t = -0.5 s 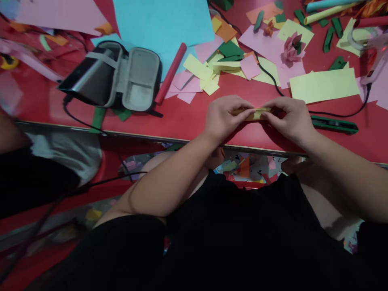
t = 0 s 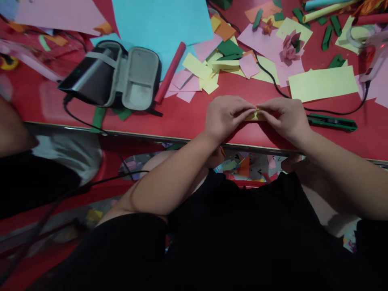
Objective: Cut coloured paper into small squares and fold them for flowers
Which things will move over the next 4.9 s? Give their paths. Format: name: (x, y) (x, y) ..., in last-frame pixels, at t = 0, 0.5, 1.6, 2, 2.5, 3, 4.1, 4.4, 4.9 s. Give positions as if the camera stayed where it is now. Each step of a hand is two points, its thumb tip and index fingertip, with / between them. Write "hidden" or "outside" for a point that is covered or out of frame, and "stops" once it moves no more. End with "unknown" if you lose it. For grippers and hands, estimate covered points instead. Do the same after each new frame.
creased yellow paper sheets: (255, 116) (254, 116) (259, 108) (258, 116) (266, 119) (268, 116) (256, 111) (257, 110) (257, 113)
left hand: (258, 109)/(256, 112) (259, 112)/(252, 112) (257, 98)/(252, 108) (266, 104)/(254, 110) (269, 117)/(263, 124) (268, 114)/(261, 122) (263, 125)/(258, 98) (262, 124)/(257, 99) (244, 101)/(255, 110)
right hand: (255, 113)/(252, 112) (257, 113)/(256, 116) (258, 104)/(262, 110) (252, 114)/(264, 113) (264, 100)/(278, 105) (267, 99)/(278, 101) (255, 108)/(264, 108) (251, 114)/(264, 105) (263, 116)/(269, 99)

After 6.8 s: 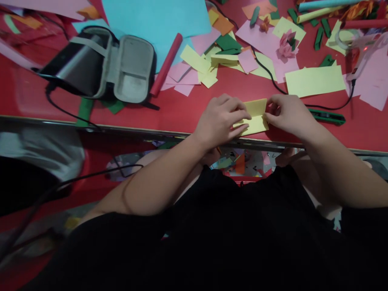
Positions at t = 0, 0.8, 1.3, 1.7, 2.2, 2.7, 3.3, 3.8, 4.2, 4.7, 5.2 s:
green utility knife: (326, 117) (317, 104) (262, 110) (284, 98) (296, 88) (298, 89) (303, 89) (274, 113) (267, 113) (266, 111) (265, 110)
left hand: (246, 123)/(248, 118) (241, 122)/(240, 115) (244, 124)/(240, 114) (245, 126)/(242, 110) (253, 133)/(247, 99) (256, 128)/(249, 91) (244, 125)/(243, 108) (244, 126)/(242, 117) (244, 126)/(243, 118) (245, 125)/(245, 113) (247, 126)/(242, 115)
right hand: (262, 117)/(263, 112) (313, 114)/(322, 104) (267, 112)/(259, 109) (280, 105)/(277, 95) (291, 98)/(288, 86) (293, 97)/(290, 88) (297, 98)/(294, 87) (275, 116)/(265, 112) (270, 115)/(259, 111) (270, 114)/(259, 111) (271, 110)/(258, 110)

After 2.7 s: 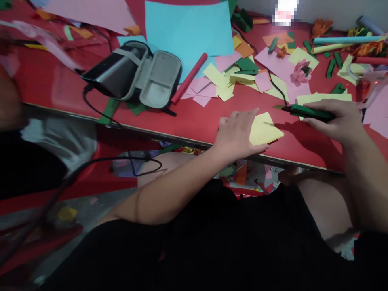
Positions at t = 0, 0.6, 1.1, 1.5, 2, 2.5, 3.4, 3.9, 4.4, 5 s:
green utility knife: (309, 113) (315, 114) (284, 132) (275, 131) (274, 130) (274, 129) (295, 128) (301, 127) (314, 126) (316, 141)
left hand: (264, 144)/(261, 109) (253, 140)/(253, 123) (253, 141)/(251, 131) (252, 140)/(252, 132) (253, 140)/(254, 128) (255, 140)/(251, 130) (257, 141)/(253, 130) (258, 141)/(253, 131) (257, 141)/(253, 130) (254, 129)/(254, 111)
right hand: (304, 119)/(301, 111) (307, 121)/(305, 110) (284, 135)/(274, 130) (279, 133)/(269, 128) (279, 132)/(269, 128) (281, 129)/(268, 127) (297, 130)/(288, 130) (303, 128)/(297, 130) (312, 129)/(307, 128) (289, 146)/(286, 135)

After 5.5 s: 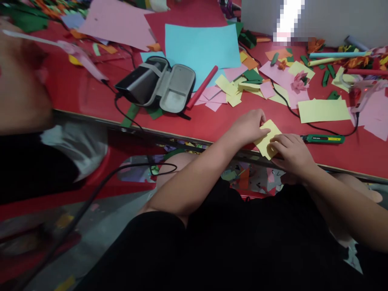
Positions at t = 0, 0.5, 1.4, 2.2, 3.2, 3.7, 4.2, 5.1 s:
creased yellow paper sheets: (267, 138) (274, 138) (274, 123) (264, 120) (265, 113) (245, 113) stops
stack of small yellow paper pieces: hidden hidden hidden hidden hidden (287, 115) (276, 108) (274, 118)
left hand: (266, 132)/(265, 124) (268, 136)/(264, 137) (273, 116)/(272, 117) (261, 114)/(256, 108) (257, 103)/(252, 100) (268, 109)/(260, 100) (264, 107)/(262, 107) (273, 123)/(266, 112)
right hand: (273, 153)/(268, 148) (280, 147)/(272, 148) (281, 135)/(272, 136) (281, 127)/(273, 131) (280, 114)/(278, 105) (285, 116)/(290, 102) (288, 110)/(284, 103) (272, 127)/(276, 108)

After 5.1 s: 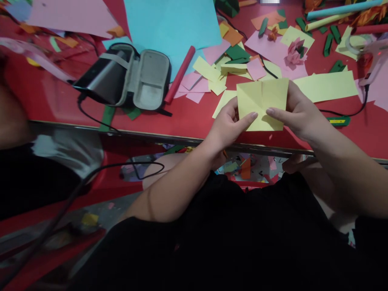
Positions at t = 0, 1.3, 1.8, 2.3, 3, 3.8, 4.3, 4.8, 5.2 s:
green utility knife: (336, 121) (336, 121) (336, 121) (336, 121) (336, 121) (336, 121) (336, 121) (319, 123) (304, 117)
creased yellow paper sheets: (223, 103) (223, 103) (223, 103) (223, 103) (223, 103) (230, 113) (239, 128) stops
stack of small yellow paper pieces: (263, 104) (272, 104) (268, 101) (266, 108) (266, 108) (268, 101) (267, 97) stops
left hand: (262, 110)/(255, 97) (252, 102)/(244, 93) (262, 106)/(254, 94) (229, 115)/(221, 105) (242, 90)/(241, 87) (227, 110)/(226, 107) (242, 118)/(241, 113) (238, 127)/(235, 110) (238, 138)/(237, 115)
right hand: (260, 115)/(265, 91) (266, 114)/(276, 90) (262, 104)/(271, 86) (267, 112)/(267, 86) (273, 106)/(273, 84) (261, 124)/(257, 121) (250, 126)/(252, 104) (310, 127)/(314, 117) (304, 125)/(304, 118)

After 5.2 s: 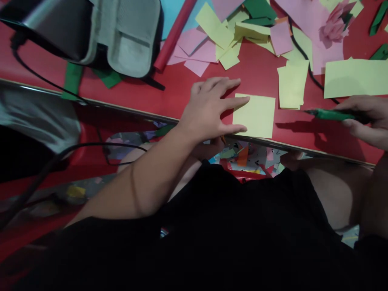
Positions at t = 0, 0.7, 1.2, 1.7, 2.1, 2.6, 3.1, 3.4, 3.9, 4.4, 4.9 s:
green utility knife: (339, 116) (261, 113) (266, 113) (271, 114) (285, 114) (308, 118) (343, 119) (351, 120) stops
creased yellow paper sheets: (254, 116) (254, 115) (255, 115) (255, 115) (254, 115) (255, 115) (254, 115) (254, 111) (255, 98) (253, 104) (256, 105)
yellow paper strip: hidden hidden hidden hidden hidden hidden hidden hidden (246, 125) (259, 141) (269, 131)
left hand: (247, 128)/(248, 101) (250, 129)/(252, 100) (251, 128)/(251, 98) (252, 127)/(248, 96) (249, 127)/(249, 96) (251, 126)/(247, 96) (249, 129)/(249, 97) (249, 129)/(249, 98) (245, 129)/(249, 93) (248, 118)/(246, 90) (241, 117)/(238, 102)
right hand: (328, 124)/(326, 115) (275, 116)/(270, 111) (279, 114)/(270, 108) (284, 115)/(274, 107) (296, 117)/(283, 109) (319, 124)/(306, 111) (335, 126)/(329, 117) (256, 146)/(242, 128) (258, 141)/(241, 125) (269, 133)/(258, 136) (283, 125)/(271, 129)

